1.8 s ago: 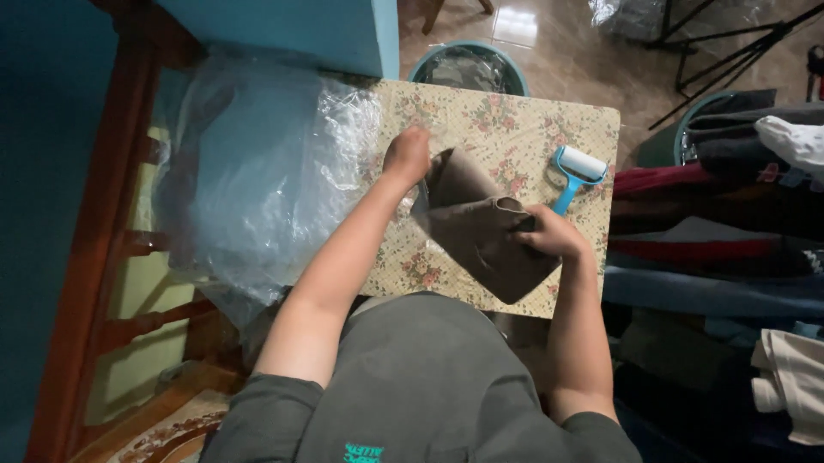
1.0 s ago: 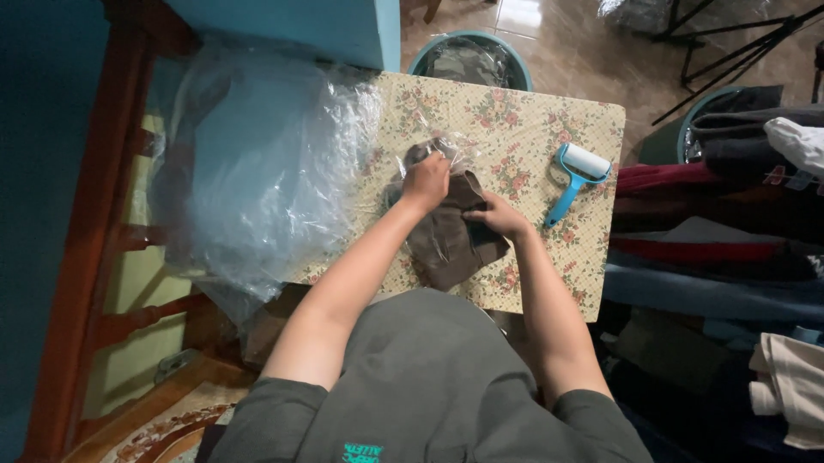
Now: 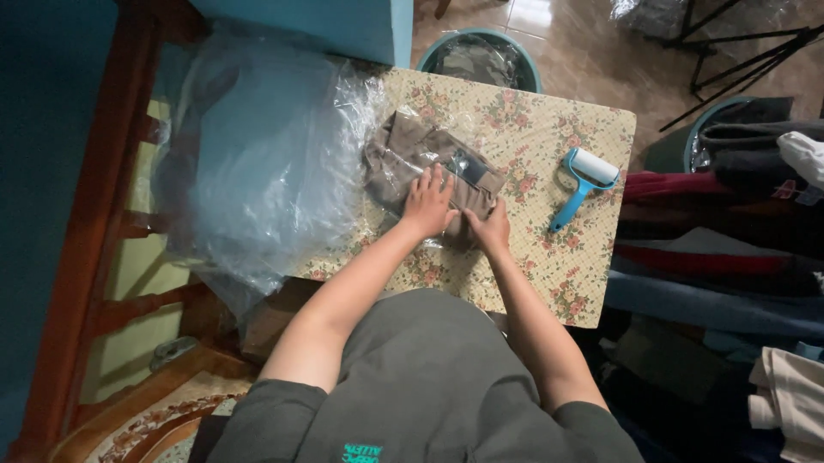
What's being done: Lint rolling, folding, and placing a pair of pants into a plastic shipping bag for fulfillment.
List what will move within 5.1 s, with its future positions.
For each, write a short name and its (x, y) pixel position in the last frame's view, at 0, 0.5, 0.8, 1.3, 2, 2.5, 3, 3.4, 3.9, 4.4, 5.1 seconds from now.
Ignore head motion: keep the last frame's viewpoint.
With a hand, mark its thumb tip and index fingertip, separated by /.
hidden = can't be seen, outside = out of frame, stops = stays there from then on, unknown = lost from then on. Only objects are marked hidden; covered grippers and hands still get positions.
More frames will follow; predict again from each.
folded brown pants: (430, 176) (436, 181) (434, 187) (437, 182) (430, 165) (443, 158) (452, 166) (471, 172) (473, 181) (459, 182) (436, 173)
clear plastic shipping bag: (425, 174) (431, 176) (432, 176) (430, 175) (422, 158) (433, 153) (443, 154) (453, 167) (472, 177) (462, 177) (452, 175)
left hand: (455, 214)/(450, 180) (461, 215)/(456, 187) (469, 195)/(461, 169) (475, 175)/(481, 168) (485, 169)/(493, 160) (404, 186)/(380, 198) (433, 168)/(432, 173) (419, 166)/(423, 179) (457, 186)/(455, 190) (438, 182)/(428, 188) (438, 192)/(428, 198)
right hand: (462, 210)/(494, 196) (466, 215)/(479, 206) (466, 209)/(484, 190) (480, 214)/(489, 195) (478, 192)/(487, 171) (485, 184)/(497, 166) (492, 195)/(506, 172) (510, 199)/(524, 175) (508, 209)/(513, 194) (479, 205)/(496, 186) (467, 207)/(474, 196)

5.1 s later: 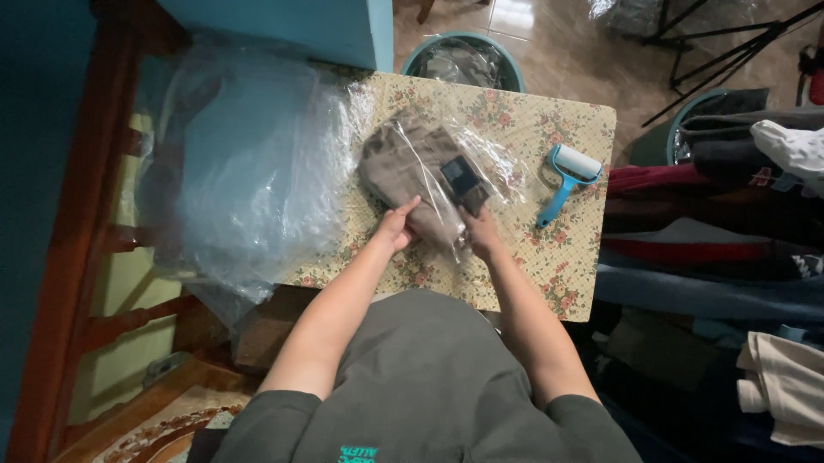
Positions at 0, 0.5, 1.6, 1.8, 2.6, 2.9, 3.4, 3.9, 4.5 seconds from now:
folded brown pants: (422, 176) (406, 166) (406, 160) stops
left hand: (424, 194)/(415, 201) (401, 199)/(378, 198) (388, 209)/(372, 172) (390, 207)/(385, 177) (378, 244)/(384, 210) (386, 267)/(395, 228) (384, 237)/(393, 227) (391, 222)/(398, 215) (384, 226)/(384, 226)
right hand: (454, 208)/(460, 197) (495, 213)/(496, 207) (425, 216)/(431, 178) (409, 223)/(416, 187) (430, 264)/(429, 239) (435, 256)/(433, 247) (440, 234)/(433, 231) (437, 218)/(443, 216) (437, 214)/(446, 215)

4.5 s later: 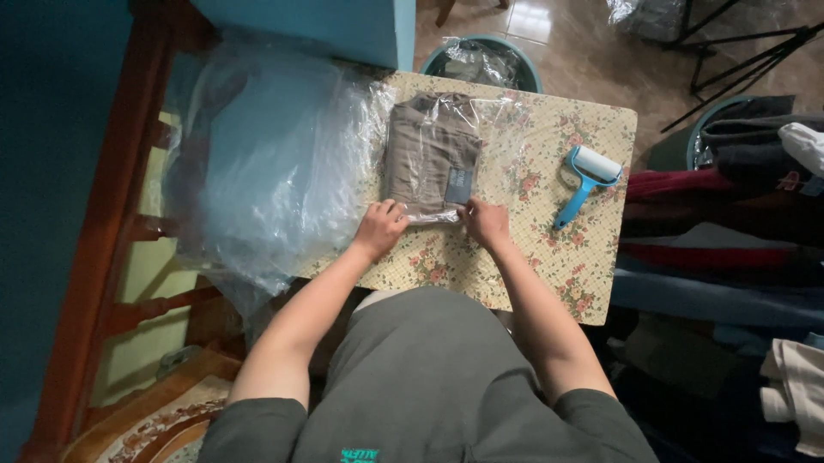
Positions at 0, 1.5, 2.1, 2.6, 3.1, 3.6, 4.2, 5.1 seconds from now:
folded brown pants: (431, 157) (431, 157) (431, 157) (431, 157) (431, 157) (431, 157) (436, 155) (449, 191)
clear plastic shipping bag: (452, 158) (456, 161) (460, 159) (456, 161) (455, 162) (458, 163) (453, 161) (449, 206)
left hand: (405, 220)/(405, 220) (413, 219)/(438, 217) (436, 221)/(446, 217) (415, 222)/(436, 212) (408, 218)/(420, 200) (401, 220)/(413, 211) (409, 205)/(408, 193) (398, 205)/(377, 189)
right hand: (457, 209)/(466, 211) (499, 200)/(508, 201) (513, 187)/(526, 177) (451, 230)/(459, 186) (431, 232)/(421, 206) (441, 228)/(424, 203) (444, 208)/(433, 190) (501, 195)/(502, 197)

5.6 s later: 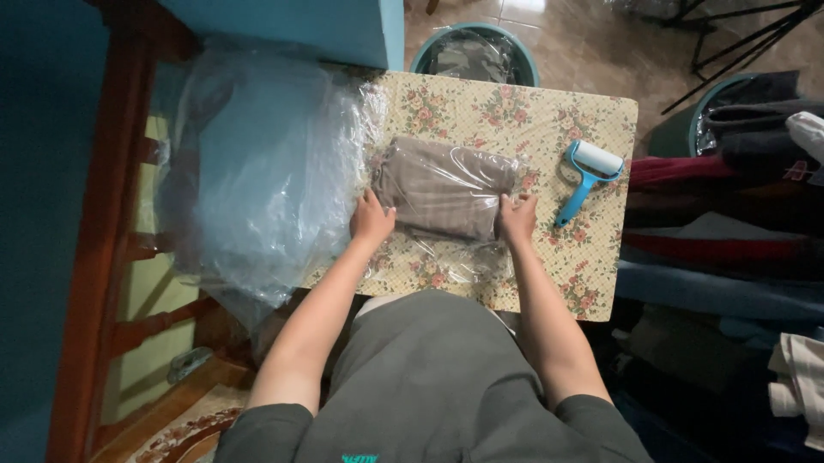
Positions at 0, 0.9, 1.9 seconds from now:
folded brown pants: (447, 189) (445, 188) (469, 145)
clear plastic shipping bag: (447, 205) (444, 203) (465, 162)
left hand: (394, 211)/(367, 190) (409, 189)/(397, 160) (418, 135)/(402, 121)
right hand: (501, 196)/(521, 195) (487, 185)/(508, 158) (531, 140)/(530, 146)

